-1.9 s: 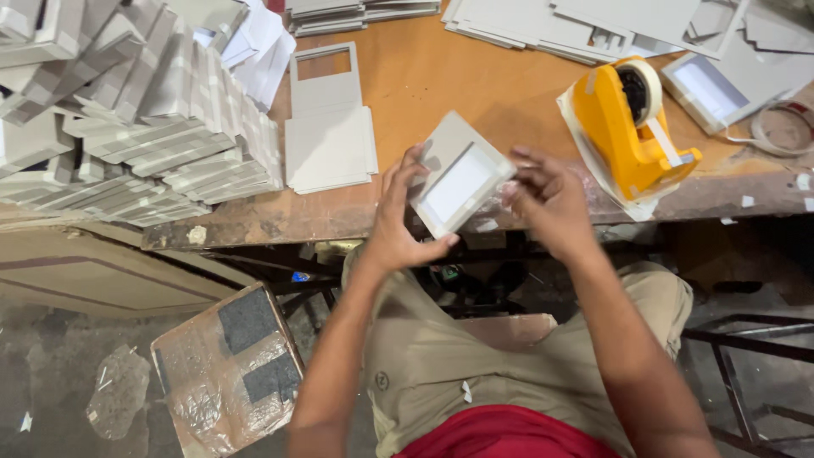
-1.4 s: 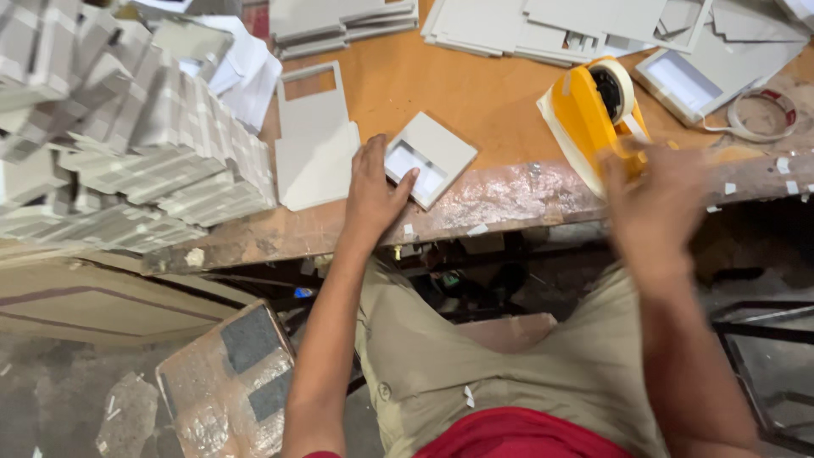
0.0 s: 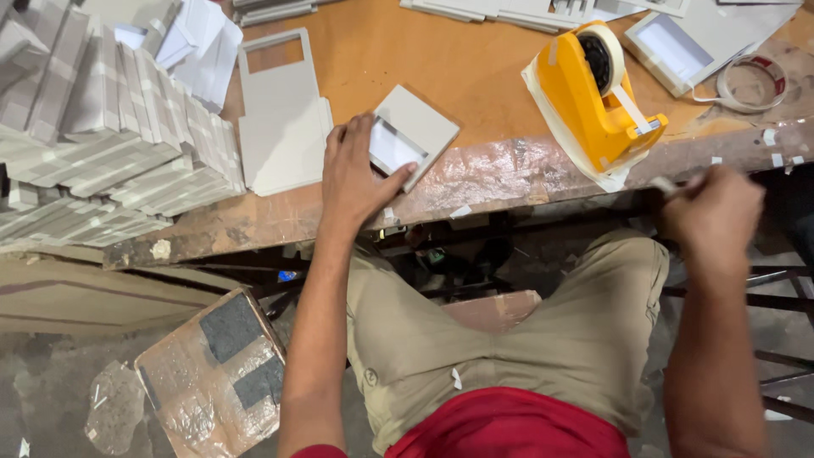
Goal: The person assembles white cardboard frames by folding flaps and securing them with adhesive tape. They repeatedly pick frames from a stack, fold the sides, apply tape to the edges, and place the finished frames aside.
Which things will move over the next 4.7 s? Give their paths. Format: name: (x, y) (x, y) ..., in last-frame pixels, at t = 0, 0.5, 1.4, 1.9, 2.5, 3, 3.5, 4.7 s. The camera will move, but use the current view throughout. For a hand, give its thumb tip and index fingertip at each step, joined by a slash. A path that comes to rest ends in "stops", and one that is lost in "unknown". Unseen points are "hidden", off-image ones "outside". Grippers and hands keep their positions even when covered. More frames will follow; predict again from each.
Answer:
white cardboard frame box with window: (412, 136) (406, 134) (405, 137) (417, 164) (408, 131) (412, 126) (413, 125) (424, 127)
short strip of white tape: (663, 186) (434, 160) (434, 163) (443, 204) hidden hidden hidden hidden
short strip of white tape: hidden hidden hidden hidden hidden (639, 92) (682, 168) (448, 145)
left hand: (412, 169)/(367, 113) (415, 192)/(382, 109) (412, 193)/(385, 113) (420, 242)/(367, 150) (348, 153)/(377, 121) (374, 139)/(359, 117) (404, 145)/(366, 116) (415, 137)/(379, 115)
right hand: (680, 191)/(690, 191) (444, 159)/(465, 155) (434, 159)/(452, 158) (457, 207)/(457, 197) (538, 139)/(550, 120) (649, 106)/(656, 101) (685, 167)/(706, 159) (452, 144)/(470, 140)

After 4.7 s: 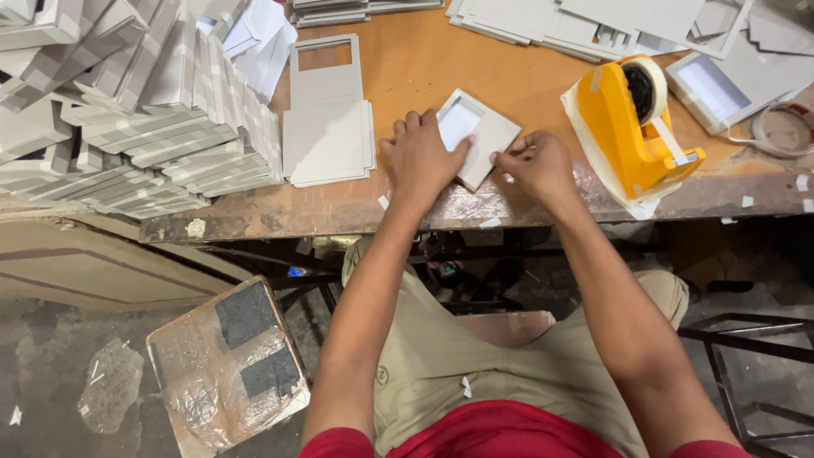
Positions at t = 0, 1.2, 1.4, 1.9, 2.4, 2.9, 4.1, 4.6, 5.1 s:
white cardboard frame box with window: (473, 137) (501, 233) (471, 189) (462, 174) (462, 172) (462, 175) (462, 173) (465, 173) (473, 170)
short strip of white tape: hidden hidden hidden (686, 143) (694, 130) (697, 168) (500, 186) (496, 187) (499, 193)
left hand: (464, 146)/(431, 122) (482, 198)/(487, 177) (466, 162)/(474, 143) (467, 133)/(466, 106) (465, 122)/(464, 108) (464, 121)/(463, 110) (477, 155)/(472, 124) (478, 146)/(472, 115) (442, 142)/(436, 136)
right hand: (497, 157)/(515, 155) (575, 215)/(590, 199) (675, 164)/(692, 157) (701, 148)/(716, 144) (708, 134)/(716, 141) (723, 189)/(756, 181) (503, 187)/(515, 167) (499, 192)/(517, 172) (500, 196)/(507, 189)

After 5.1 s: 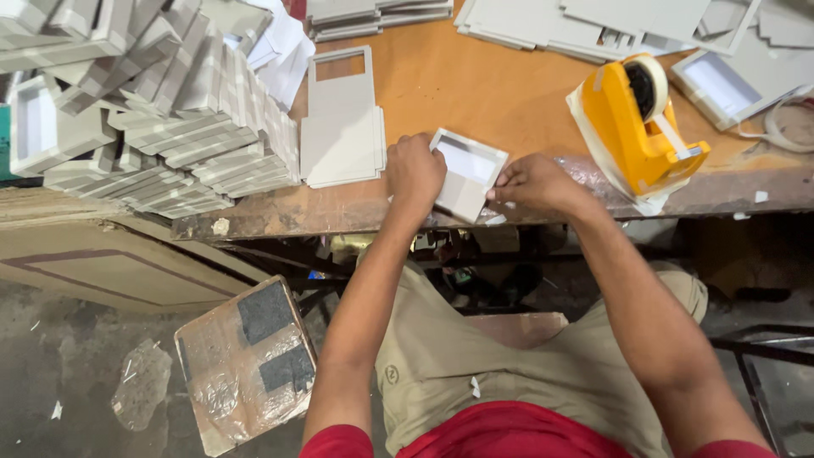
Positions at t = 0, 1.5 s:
white cardboard frame box with window: (464, 174) (505, 322)
left hand: (433, 149)/(428, 145) (480, 279)/(481, 263)
right hand: (491, 197)/(498, 191) (509, 307)/(520, 285)

